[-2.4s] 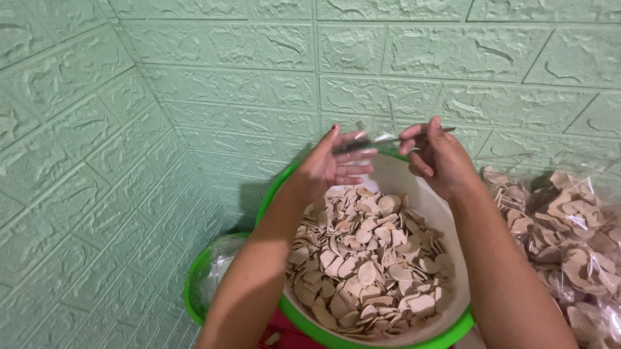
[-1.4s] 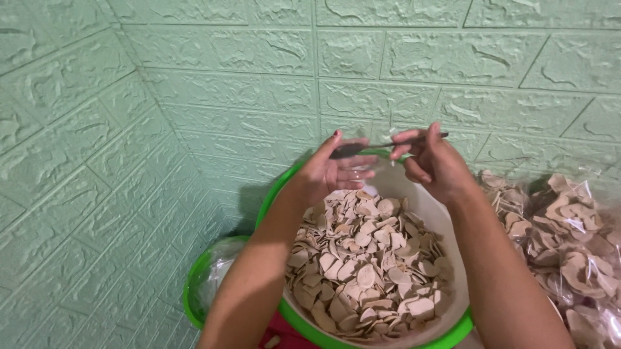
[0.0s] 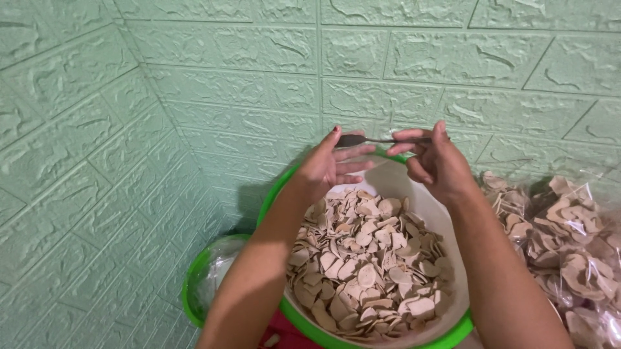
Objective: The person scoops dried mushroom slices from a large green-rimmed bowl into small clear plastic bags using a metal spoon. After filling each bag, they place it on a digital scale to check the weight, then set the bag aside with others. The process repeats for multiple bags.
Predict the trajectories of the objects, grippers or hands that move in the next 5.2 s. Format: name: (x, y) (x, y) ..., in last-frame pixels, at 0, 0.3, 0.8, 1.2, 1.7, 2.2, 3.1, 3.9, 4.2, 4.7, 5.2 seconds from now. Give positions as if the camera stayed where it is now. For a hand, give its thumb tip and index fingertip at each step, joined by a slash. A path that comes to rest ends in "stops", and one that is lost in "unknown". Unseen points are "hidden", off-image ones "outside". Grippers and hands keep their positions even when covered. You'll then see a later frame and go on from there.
metal spoon: (384, 141) (384, 156) (440, 130) (409, 164) (404, 191) (397, 175) (369, 189) (378, 181) (371, 189) (382, 169) (368, 180)
small clear plastic bag: (367, 143) (367, 142) (360, 140) (350, 133) (350, 124) stops
left hand: (336, 129)/(361, 135) (337, 127)/(362, 134) (333, 126)/(360, 131) (321, 120)/(347, 126) (320, 116)/(347, 120) stops
right hand: (444, 123)/(397, 135) (439, 125)/(393, 149) (509, 120)/(471, 127) (434, 134)/(414, 157) (398, 168)/(401, 184) (410, 143)/(400, 165) (390, 165)/(379, 178) (390, 159)/(386, 172) (390, 167)/(379, 177) (400, 151)/(390, 161) (374, 175)/(371, 173)

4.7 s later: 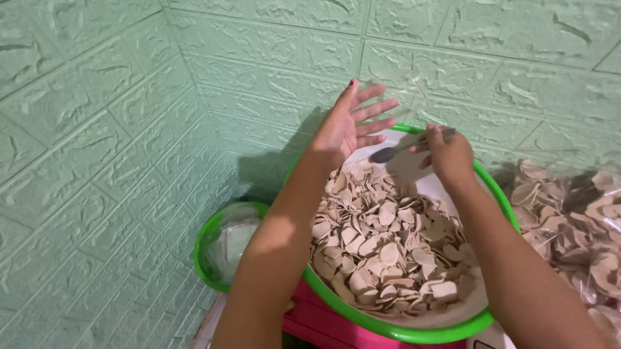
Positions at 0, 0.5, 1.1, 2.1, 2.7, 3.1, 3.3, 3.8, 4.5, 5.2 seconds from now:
metal spoon: (408, 146) (393, 156) (396, 168) (385, 166) (384, 161) (397, 151) (408, 147) (456, 140) (468, 126) (447, 139)
small clear plastic bag: (386, 95) (387, 95) (389, 93) (389, 93) (389, 95) (378, 99) (370, 107) (378, 134) (393, 140) (365, 97)
left hand: (354, 81)/(383, 88) (353, 81)/(381, 89) (355, 80)/(382, 87) (358, 80)/(385, 87) (354, 81)/(383, 87) (346, 79)/(373, 86) (346, 83)/(369, 90) (369, 103)/(388, 117) (382, 110)/(403, 125) (335, 78)/(361, 81)
right hand: (431, 129)/(418, 139) (401, 152)/(397, 149) (416, 141)/(406, 152) (398, 149)/(388, 158) (403, 140)/(390, 150) (428, 126)/(412, 139) (436, 121)/(420, 137) (499, 100)/(482, 122) (516, 99)/(491, 115) (507, 108)/(468, 127)

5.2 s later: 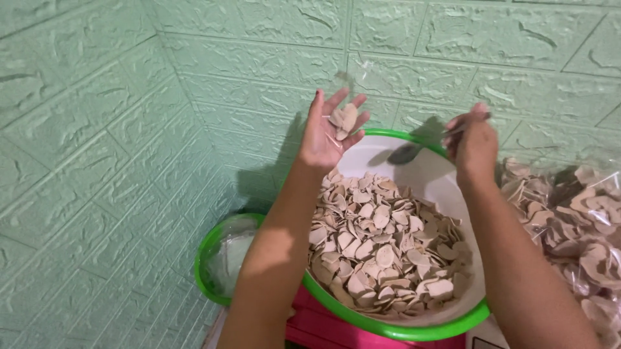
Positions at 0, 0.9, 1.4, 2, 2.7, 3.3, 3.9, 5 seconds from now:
metal spoon: (432, 141) (362, 176) (359, 175) (357, 169) (395, 154) (464, 124) (463, 120) (360, 171)
small clear plastic bag: (351, 105) (358, 101) (353, 100) (344, 101) (342, 111) (364, 143) (335, 106) (352, 101)
left hand: (322, 88)/(347, 89) (329, 88)/(357, 87) (323, 86)/(352, 85) (314, 86)/(343, 84) (319, 93)/(343, 97) (359, 114)/(382, 125) (308, 89)/(339, 87) (320, 88)/(346, 85)
right hand: (486, 109)/(451, 128) (375, 153)/(370, 169) (377, 156)/(369, 168) (382, 150)/(372, 160) (427, 122)/(412, 137) (526, 100)/(498, 116) (521, 105)/(497, 112) (380, 149)/(371, 161)

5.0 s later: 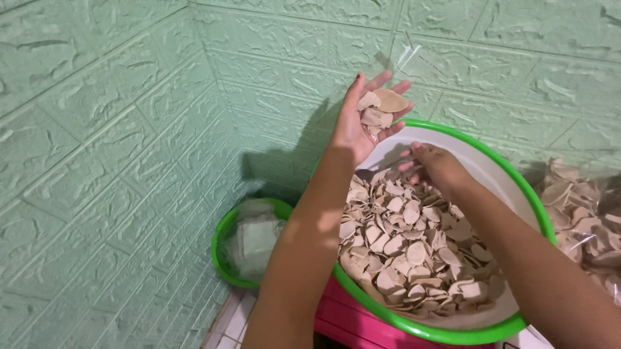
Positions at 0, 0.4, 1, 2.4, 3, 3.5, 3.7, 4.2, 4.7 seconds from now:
metal spoon: (390, 165) (388, 169) (390, 174) (510, 114) (499, 121) (441, 149) (433, 155) (413, 159) (405, 164)
small clear plastic bag: (394, 89) (393, 90) (393, 92) (405, 124) (379, 92) (385, 89) (387, 89) (397, 86) (397, 86)
left hand: (361, 73)/(388, 72) (361, 75)/(388, 74) (362, 75)/(389, 74) (396, 98)/(414, 106) (354, 79)/(382, 76) (354, 75)/(379, 72) (356, 75)/(380, 72) (363, 77)/(391, 71) (364, 76)/(393, 71)
right hand: (415, 143)/(403, 155) (412, 147)/(400, 158) (402, 153)/(392, 165) (598, 96)/(563, 109) (577, 107)/(544, 116) (460, 120)/(453, 134) (442, 132)/(438, 141) (441, 144)/(426, 153) (438, 142)/(423, 152)

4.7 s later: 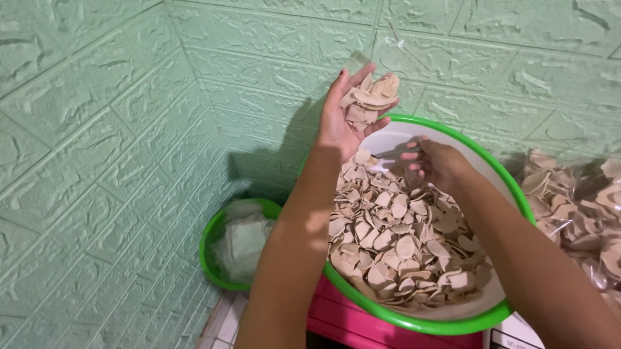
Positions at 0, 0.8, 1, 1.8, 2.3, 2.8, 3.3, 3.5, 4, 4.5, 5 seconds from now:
metal spoon: (390, 160) (435, 135) (457, 127) (464, 106) (511, 88) (468, 105) (466, 111) (463, 112) (432, 143) (400, 156) (381, 166)
small clear plastic bag: (378, 82) (372, 97) (376, 101) (398, 127) (342, 75) (347, 73) (340, 68) (336, 66) (343, 73) (367, 83) (372, 86)
left hand: (345, 73)/(374, 67) (349, 77)/(367, 79) (354, 82)/(377, 84) (391, 101)/(412, 118) (316, 71)/(353, 61) (335, 74)/(343, 51) (316, 70)/(335, 50) (337, 73)/(335, 45) (338, 74)/(343, 51) (356, 79)/(372, 66) (364, 80)/(377, 66)
right hand: (421, 137)/(408, 147) (482, 105)/(461, 118) (520, 91)/(498, 109) (519, 80)/(490, 99) (593, 88)/(554, 93) (528, 85)/(500, 95) (525, 86)/(496, 97) (522, 86)/(494, 97) (454, 111)/(443, 127) (420, 137)/(412, 140) (401, 150)/(391, 160)

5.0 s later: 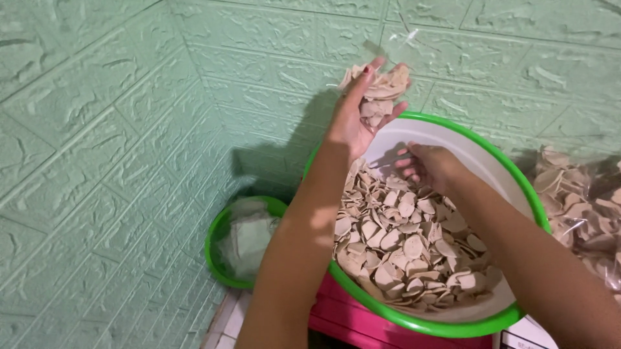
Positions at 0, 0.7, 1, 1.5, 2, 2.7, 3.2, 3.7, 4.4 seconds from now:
metal spoon: (388, 161) (399, 150) (400, 145) (406, 141) (457, 127) (496, 103) (500, 88) (499, 88) (434, 123)
small clear plastic bag: (380, 80) (372, 77) (367, 79) (362, 81) (370, 93) (390, 128) (395, 113) (352, 78) (341, 75)
left hand: (372, 74)/(385, 59) (366, 73)/(374, 60) (362, 71)/(370, 68) (358, 73)/(366, 70) (366, 84)/(376, 79) (388, 113)/(401, 107) (386, 100)/(402, 96) (339, 76)/(352, 50) (340, 68)/(340, 48)
right hand: (408, 145)/(398, 155) (432, 132)/(418, 141) (439, 125)/(422, 135) (443, 121)/(427, 131) (513, 90)/(501, 108) (574, 76)/(547, 91) (566, 82)/(537, 93) (566, 78)/(545, 88) (475, 94)/(455, 106)

